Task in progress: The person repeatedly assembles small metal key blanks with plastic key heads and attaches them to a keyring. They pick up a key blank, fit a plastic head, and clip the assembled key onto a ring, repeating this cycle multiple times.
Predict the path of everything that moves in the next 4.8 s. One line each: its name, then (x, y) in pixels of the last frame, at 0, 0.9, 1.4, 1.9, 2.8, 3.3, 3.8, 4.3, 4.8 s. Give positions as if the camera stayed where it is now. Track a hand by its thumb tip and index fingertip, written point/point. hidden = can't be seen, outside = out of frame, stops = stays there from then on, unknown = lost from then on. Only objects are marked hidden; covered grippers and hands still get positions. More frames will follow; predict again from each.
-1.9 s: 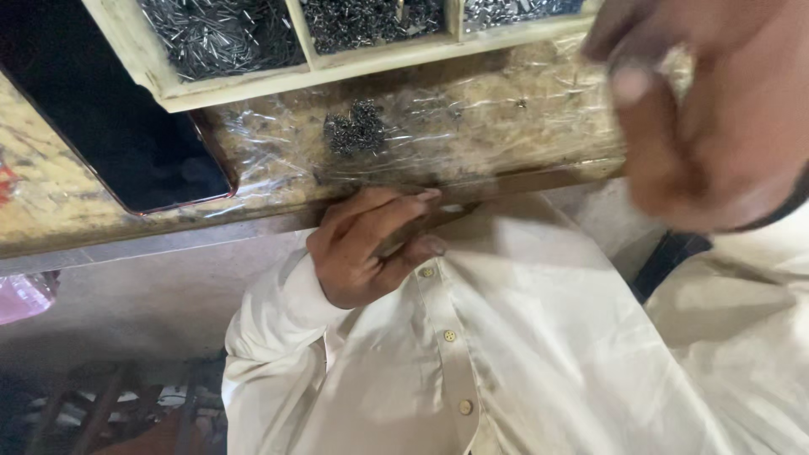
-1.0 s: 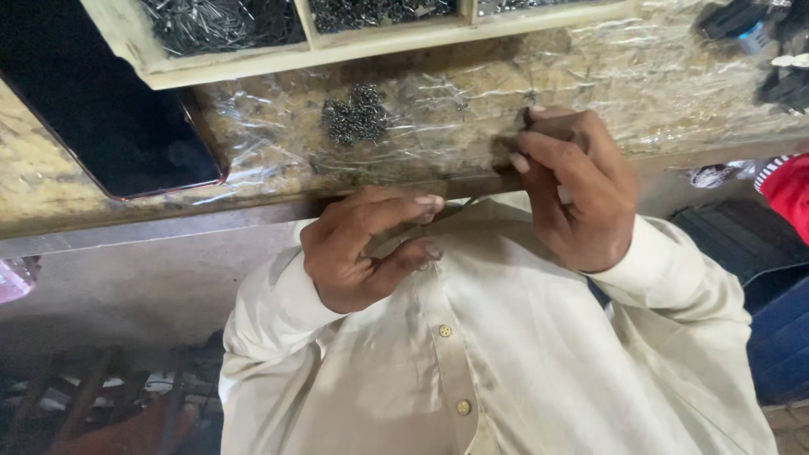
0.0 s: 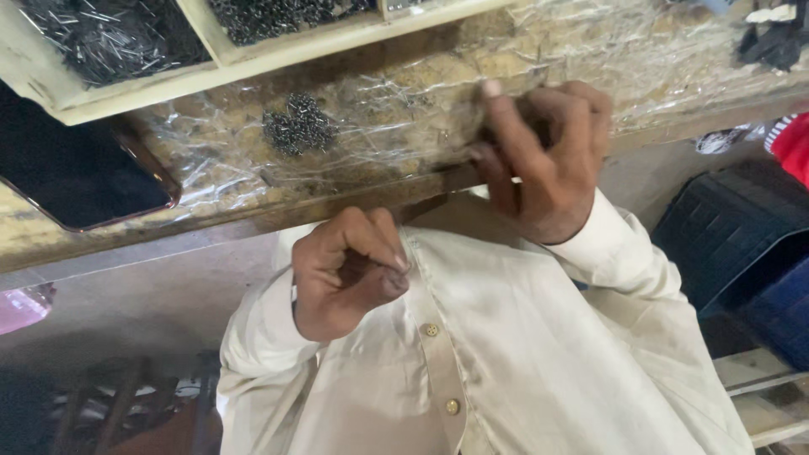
small metal lock insert: (404, 269) (393, 236) (426, 239) (444, 236) (399, 203) (392, 194) (388, 192) (360, 229) (425, 221)
left hand: (407, 277)/(396, 263) (385, 235)/(384, 224) (404, 244)/(407, 234) (429, 246)/(429, 235) (398, 211)/(385, 199) (391, 202)/(380, 186) (385, 195)/(375, 186) (357, 228)/(358, 220) (407, 227)/(408, 224)
right hand: (491, 156)/(492, 109) (451, 125)/(456, 134) (479, 225)/(481, 223) (477, 217)/(470, 218) (254, 22)/outside (288, 23)/outside (270, 1)/outside (448, 204)/(469, 180) (442, 230)/(453, 207)

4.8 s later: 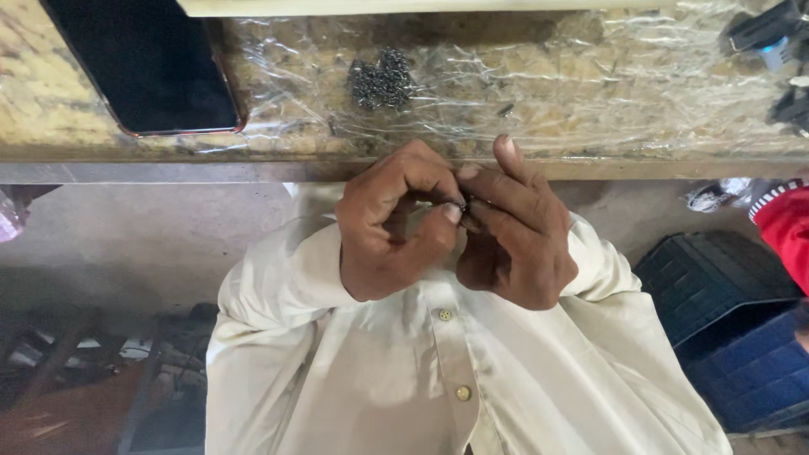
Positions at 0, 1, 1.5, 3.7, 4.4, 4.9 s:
small metal lock insert: (460, 206) (450, 192) (440, 171) hidden hidden hidden
black cylindrical lock housing: hidden hidden hidden hidden (450, 187) (423, 183)
blue-capped lock core: hidden hidden hidden hidden (484, 187) (491, 172)
left hand: (443, 207)/(446, 204) (449, 202)/(453, 189) (430, 180)/(428, 165) (454, 188)/(452, 181) (435, 203)/(433, 194) (417, 189)/(420, 189)
right hand: (471, 220)/(487, 200) (481, 163)/(509, 158) unknown

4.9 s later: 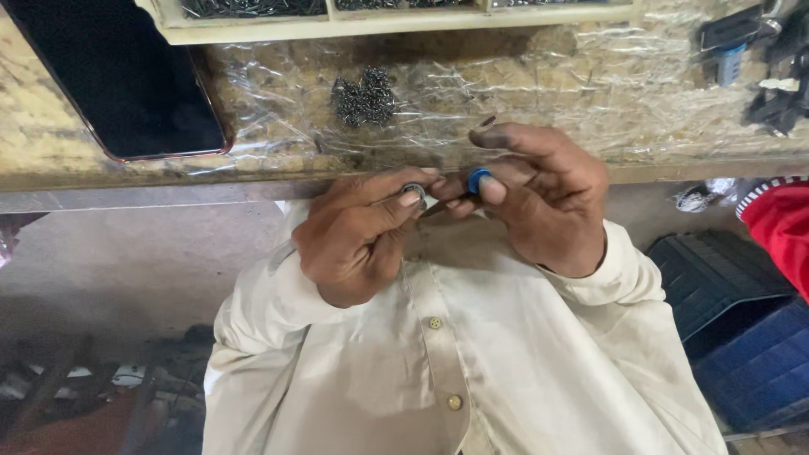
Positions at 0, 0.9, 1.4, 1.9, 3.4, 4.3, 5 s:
key ring with black-headed keys and a grey-blue lock cylinder: (733, 38) (655, 76) (617, 95) (657, 68) (513, 179) hidden hidden
black cylindrical lock housing: (412, 195) (435, 263) (431, 239) (424, 214) (447, 204) hidden hidden
blue-capped lock core: (479, 181) (453, 271) (436, 234) (436, 215) (455, 204) hidden hidden
left hand: (407, 200)/(409, 201) (430, 260)/(441, 229) (434, 243)/(441, 218) (440, 216)/(441, 192) (430, 210)/(437, 188) (454, 231)/(393, 104) (445, 281)/(447, 233)
right hand: (496, 190)/(494, 160) (440, 271)/(458, 269) (590, 120)/(638, 49) (648, 126)/(658, 84) (481, 213)/(521, 198) unknown

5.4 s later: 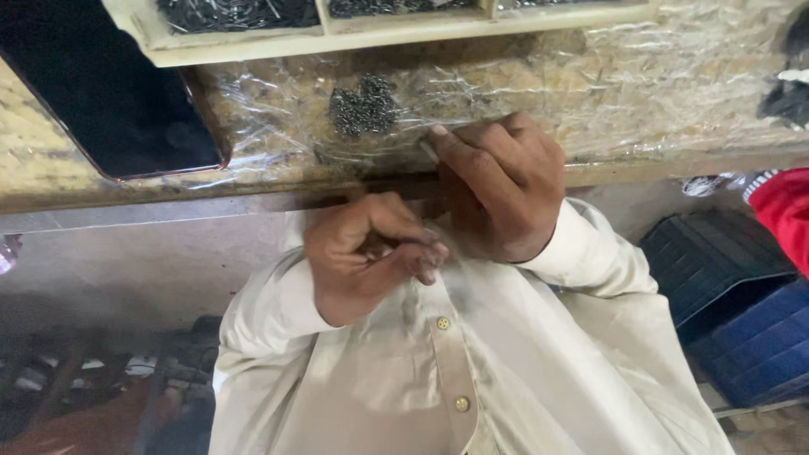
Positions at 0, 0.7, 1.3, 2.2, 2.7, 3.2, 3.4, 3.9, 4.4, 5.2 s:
small metal lock insert: (430, 249) (391, 255) (404, 228) (423, 239) (454, 232) (437, 233) (413, 224) (407, 198) (389, 240) (447, 214)
left hand: (426, 251)/(417, 239) (389, 247)/(395, 244) (397, 223)/(399, 213) (409, 237)/(416, 227) (448, 243)/(444, 230) (434, 240)/(433, 226) (403, 220)/(401, 201) (397, 200)/(395, 185) (383, 237)/(390, 226) (435, 213)/(435, 215)
right hand: (456, 161)/(451, 127) (497, 155)/(511, 149) (475, 161)/(482, 158) (489, 214)/(488, 199) (491, 234)/(481, 224) (436, 214)/(423, 205) (423, 86)/(386, 70) outside (469, 223)/(467, 218) (470, 216)/(478, 219)

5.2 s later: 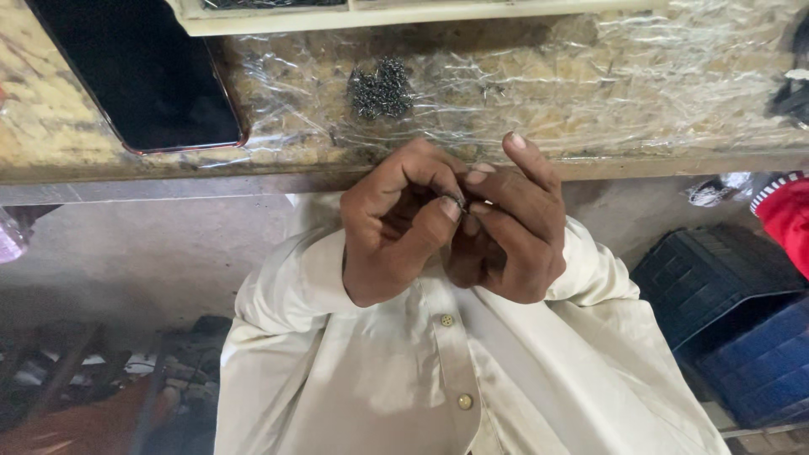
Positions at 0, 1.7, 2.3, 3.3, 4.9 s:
small metal lock insert: (460, 205) (468, 169) (475, 152) (431, 223) hidden
black cylindrical lock housing: hidden hidden hidden (481, 205) (480, 144)
left hand: (448, 203)/(448, 205) (468, 174)/(463, 159) (466, 161)/(466, 147) (422, 223)/(433, 218) (469, 171)/(467, 165)
right hand: (482, 207)/(491, 210) outside outside (474, 210)/(479, 183) outside

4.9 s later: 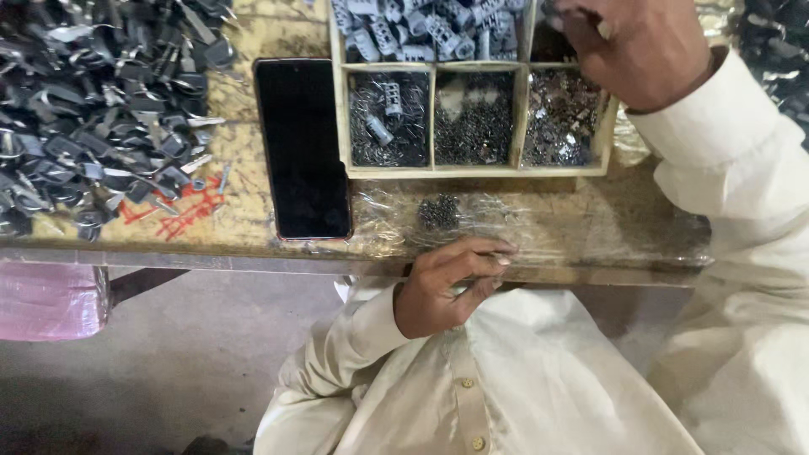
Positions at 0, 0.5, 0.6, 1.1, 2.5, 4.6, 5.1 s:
black cylindrical lock housing: (502, 258) (474, 278) (467, 283) (478, 293) (473, 298) hidden hidden
blue-capped lock core: hidden (510, 280) (496, 290) (495, 298) (483, 300) hidden hidden
left hand: (494, 278)/(492, 272) (470, 287)/(465, 280) (466, 295)/(461, 291) (463, 302)/(468, 296) (481, 304)/(486, 283) (489, 303)/(479, 265) (489, 300)/(477, 265)
right hand: (578, 19)/(573, 12) (528, 283)/(515, 262) (518, 298)/(512, 280) (503, 315)/(513, 290) unknown

